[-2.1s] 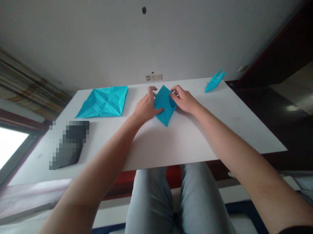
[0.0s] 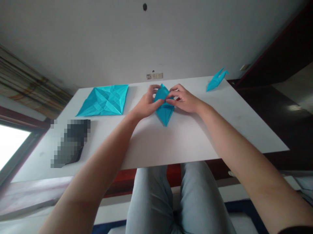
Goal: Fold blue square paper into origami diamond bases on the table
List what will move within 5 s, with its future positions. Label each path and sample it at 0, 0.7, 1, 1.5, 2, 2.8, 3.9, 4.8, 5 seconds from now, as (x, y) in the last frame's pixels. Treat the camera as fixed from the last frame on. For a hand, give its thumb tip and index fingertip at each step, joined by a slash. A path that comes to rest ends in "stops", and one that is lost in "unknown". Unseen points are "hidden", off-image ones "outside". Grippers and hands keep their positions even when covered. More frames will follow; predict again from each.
blue diamond-shaped folded paper: (164, 105) (166, 105) (166, 106) (166, 105) (167, 105) (168, 103) (170, 101) (170, 104) (170, 105)
left hand: (162, 101)/(162, 88) (155, 99)/(159, 99) (154, 99)/(159, 99) (155, 100)/(157, 96) (157, 97)/(159, 91) (160, 103)/(164, 99) (157, 101)/(162, 94) (166, 106)/(166, 103) (165, 108)/(166, 103)
right hand: (166, 103)/(164, 101) (171, 110)/(158, 99) (170, 108)/(158, 105) (169, 108)/(160, 90) (168, 98)/(166, 92) (169, 91)/(164, 93) (168, 99)/(167, 98) (174, 94)/(167, 92) (172, 102)/(169, 101)

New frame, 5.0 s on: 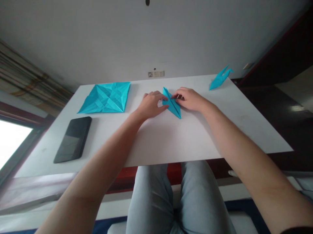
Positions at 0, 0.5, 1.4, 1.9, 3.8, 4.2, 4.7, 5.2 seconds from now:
blue diamond-shaped folded paper: (172, 103) (171, 103) (167, 108) (163, 110) (168, 83) (169, 82) (169, 81) (171, 90)
left hand: (167, 106)/(168, 101) (170, 109)/(168, 96) (163, 93)/(159, 88) (163, 87)/(162, 88) (169, 89)/(162, 94) (168, 84)/(160, 82) (162, 82)/(158, 82) (161, 83)/(162, 86)
right hand: (174, 100)/(171, 99) (174, 104)/(170, 98) (166, 102)/(170, 99) (165, 107)/(167, 100) (172, 87)/(177, 88) (170, 88)/(175, 80) (174, 84)/(177, 75) (176, 85)/(177, 85)

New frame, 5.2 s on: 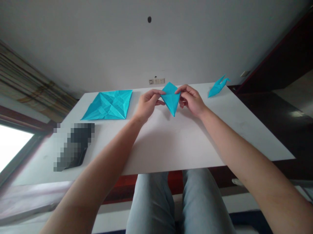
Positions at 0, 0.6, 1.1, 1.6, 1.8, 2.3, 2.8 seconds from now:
blue diamond-shaped folded paper: (171, 98) (169, 98) (169, 97) (165, 100) (164, 94) (167, 96) (168, 110)
left hand: (162, 91)/(162, 94) (162, 93)/(164, 92) (166, 97)/(160, 95) (164, 90)/(168, 100) (161, 89)/(163, 95) (167, 94)/(166, 98) (165, 111)/(165, 106)
right hand: (176, 93)/(177, 93) (173, 93)/(175, 93) (173, 94)/(174, 90) (168, 100)/(171, 90) (169, 99)/(171, 89) (170, 97)/(173, 84) (172, 109)/(170, 108)

